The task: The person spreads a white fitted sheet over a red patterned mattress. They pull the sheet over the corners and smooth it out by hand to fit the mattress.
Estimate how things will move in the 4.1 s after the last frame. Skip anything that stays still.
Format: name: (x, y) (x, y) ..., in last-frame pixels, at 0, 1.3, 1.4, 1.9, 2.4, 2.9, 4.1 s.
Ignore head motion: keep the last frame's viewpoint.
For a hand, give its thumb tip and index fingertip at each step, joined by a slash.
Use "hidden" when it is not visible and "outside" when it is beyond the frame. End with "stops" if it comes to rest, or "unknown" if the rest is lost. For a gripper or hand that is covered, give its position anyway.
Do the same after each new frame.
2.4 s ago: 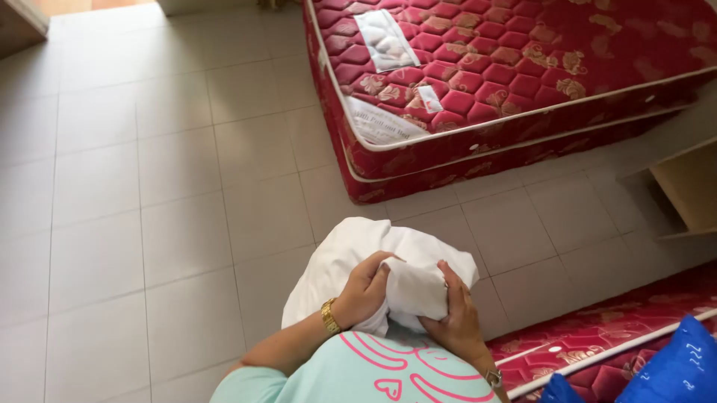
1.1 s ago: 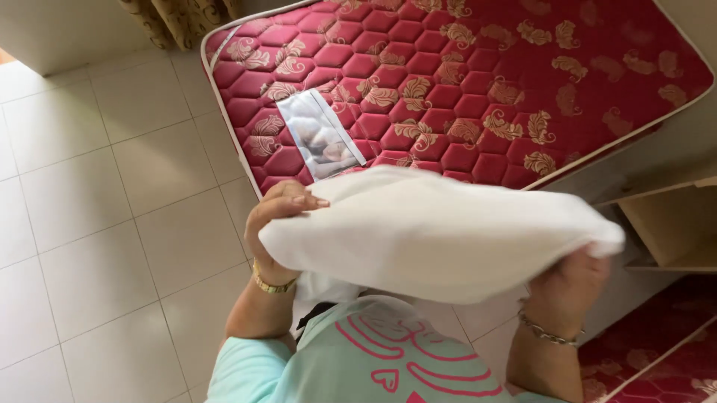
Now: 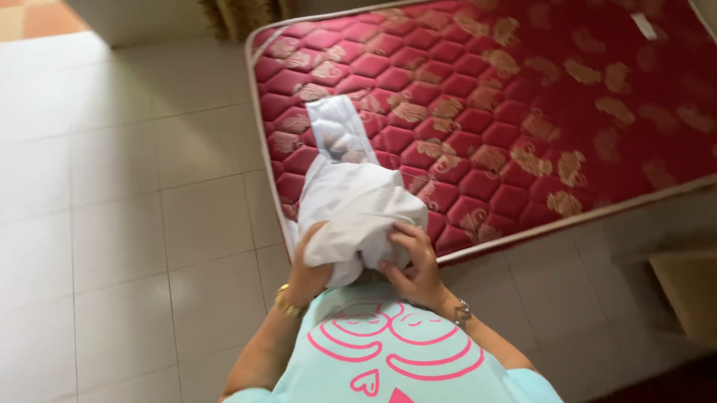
white fitted sheet: (358, 215) (481, 287) (510, 288) (520, 252) (579, 149) (544, 166) (684, 155)
left hand: (337, 249)/(334, 224) (443, 230)/(435, 210) (464, 229)/(455, 207) (519, 191)/(508, 192) (552, 128)/(538, 130) (513, 218)/(492, 210) (664, 146)/(662, 107)
right hand: (385, 260)/(390, 237) (544, 388)/(554, 360) (562, 388)/(572, 365) (604, 350)/(596, 316) outside (610, 239)/(602, 231) outside

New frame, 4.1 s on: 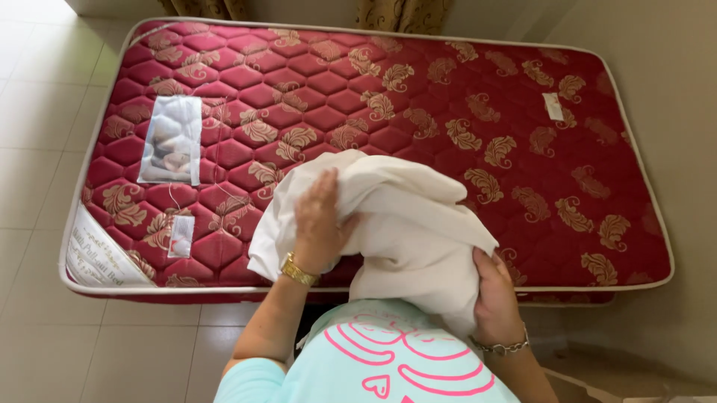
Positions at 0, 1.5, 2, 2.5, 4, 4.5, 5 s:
white fitted sheet: (387, 229) (348, 212) (365, 204) (407, 186) (354, 183) (366, 193) (347, 215)
left hand: (359, 214)/(332, 171) (326, 223)/(337, 206) (279, 179)/(283, 178) (279, 196)/(281, 180) (155, 118)/(167, 118) (247, 184)/(244, 181) (370, 245)/(367, 210)
right hand: (476, 248)/(464, 233) (441, 238)/(432, 225) (612, 248)/(601, 245) unknown

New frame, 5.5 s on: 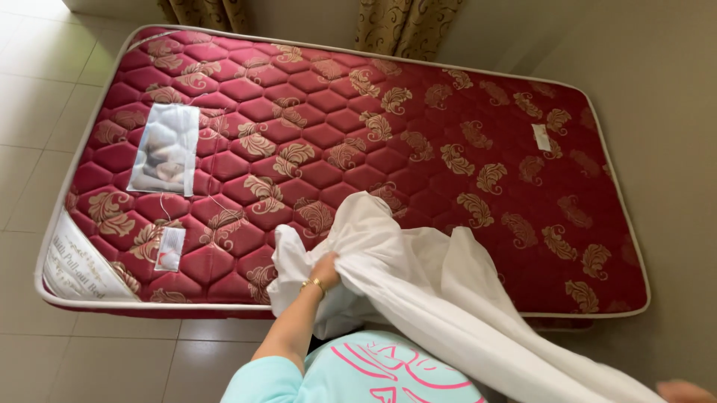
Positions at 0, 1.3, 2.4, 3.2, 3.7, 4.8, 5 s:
white fitted sheet: (409, 285) (322, 172) (302, 177) (301, 184) (338, 215) (335, 167) (326, 108)
left hand: (338, 260)/(342, 248) (286, 272)/(289, 263) (198, 244)/(184, 239) (316, 277)/(324, 251) (222, 241)/(222, 235) (214, 167)/(211, 151) (131, 65)/(126, 35)

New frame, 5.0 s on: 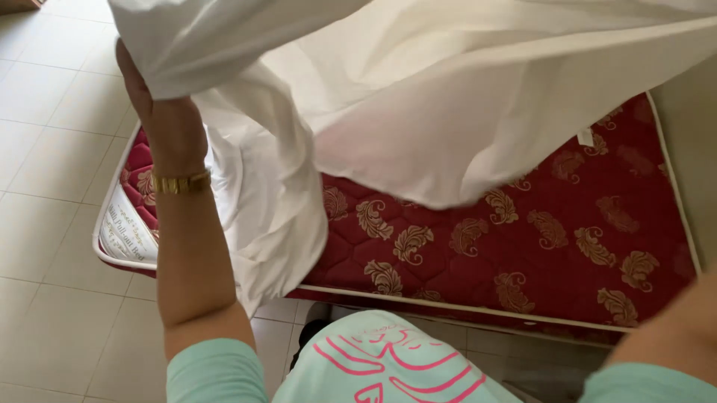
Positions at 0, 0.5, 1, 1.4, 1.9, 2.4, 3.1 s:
white fitted sheet: (358, 106) (421, 191) (410, 168) (409, 163) (375, 168) (387, 169) (409, 166)
left hand: (167, 55)/(165, 25) (353, 234)/(358, 221) (409, 269)/(413, 257) (409, 300)/(396, 296) (232, 236)/(264, 223) (373, 250)/(417, 276) (258, 237)/(284, 226)
right hand: (471, 371)/(465, 365) (489, 335)/(477, 331) (421, 301)/(412, 287) (446, 261)/(426, 252) (527, 257)/(511, 241) (473, 269)/(450, 255) (599, 295)/(588, 283)

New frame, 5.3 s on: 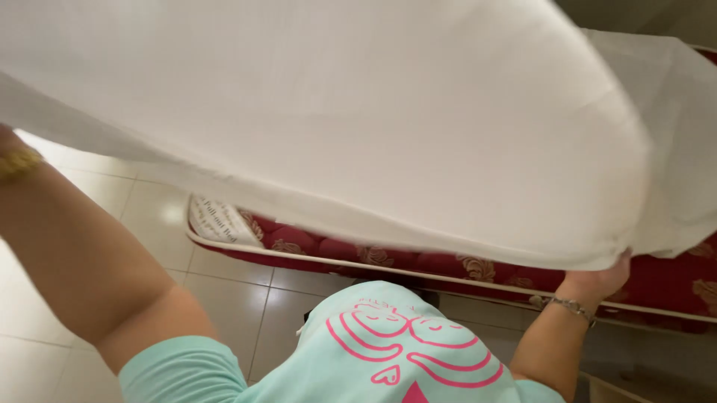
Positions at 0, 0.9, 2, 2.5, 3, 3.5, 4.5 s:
white fitted sheet: (358, 123) (421, 193) (505, 206) (505, 206) (522, 198) (562, 210) (706, 260)
right hand: (627, 241)/(619, 216) (471, 322)/(466, 315) (630, 399)/(620, 397) outside outside outside outside

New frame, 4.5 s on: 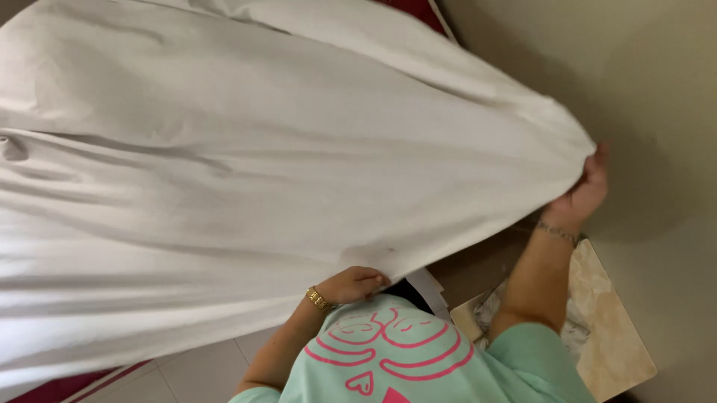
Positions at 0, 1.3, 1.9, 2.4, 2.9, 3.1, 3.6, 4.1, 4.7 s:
white fitted sheet: (263, 179) (321, 152) (304, 159) (267, 155) (296, 147) (303, 150) (305, 170) (305, 166) (286, 165)
left hand: (377, 279)/(385, 284) (414, 94)/(395, 71) (343, 201)/(336, 192) (320, 248)/(304, 253) (396, 127)/(378, 106) (402, 123)/(375, 100) (394, 83)/(392, 81) (406, 273)/(413, 249) (353, 275)/(348, 271)
right hand: (586, 156)/(593, 136) (525, 247)/(534, 235) (505, 199)/(508, 186) (486, 220)/(484, 212) (456, 205)/(459, 208) (497, 224)/(493, 225) (461, 207)/(467, 205) (486, 239)/(491, 237) (412, 270)/(420, 266)

